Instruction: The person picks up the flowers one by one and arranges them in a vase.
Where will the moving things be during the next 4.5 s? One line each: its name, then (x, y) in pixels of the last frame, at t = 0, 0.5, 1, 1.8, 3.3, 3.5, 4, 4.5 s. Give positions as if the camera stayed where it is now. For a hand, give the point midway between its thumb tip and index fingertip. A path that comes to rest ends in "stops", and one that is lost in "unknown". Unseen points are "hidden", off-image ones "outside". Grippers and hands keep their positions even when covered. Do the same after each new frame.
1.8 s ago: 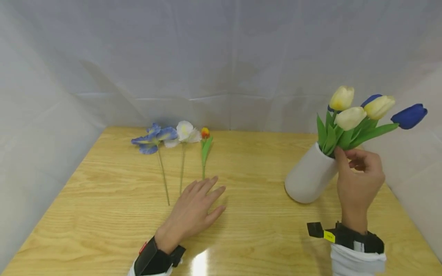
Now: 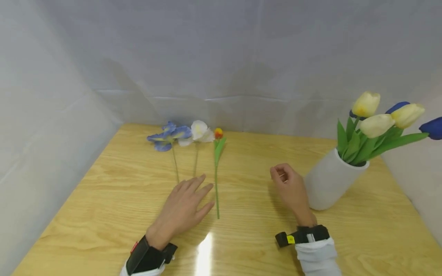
orange-red tulip: (218, 153) (218, 153) (218, 153) (218, 153) (219, 153) (220, 153) (233, 143) (262, 121)
left hand: (208, 193) (203, 192) (197, 192) (193, 193) (188, 194) (188, 194) (197, 194) (207, 193)
right hand: (264, 168) (255, 169) (243, 172) (220, 169) (212, 172) (214, 170) (225, 162) (247, 152)

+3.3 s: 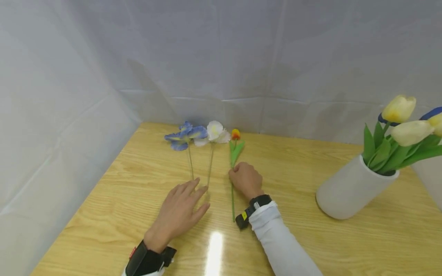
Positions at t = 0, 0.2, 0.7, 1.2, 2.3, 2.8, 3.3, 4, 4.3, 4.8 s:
orange-red tulip: (234, 154) (235, 154) (249, 145) (282, 124) outside outside outside outside outside outside
left hand: (202, 194) (203, 194) (211, 194) (222, 194) (252, 198) (257, 200) unknown
right hand: (227, 173) (228, 171) (240, 164) (264, 155) (389, 157) outside outside outside (432, 159) (397, 163)

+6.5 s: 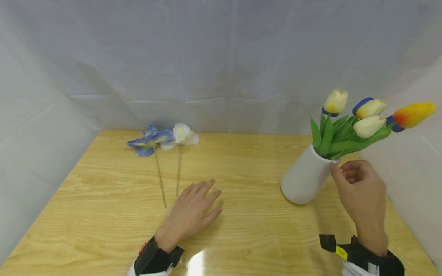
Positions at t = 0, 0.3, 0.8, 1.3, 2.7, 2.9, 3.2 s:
right hand: (327, 165) (304, 170) (258, 174) (245, 178) (229, 179) stops

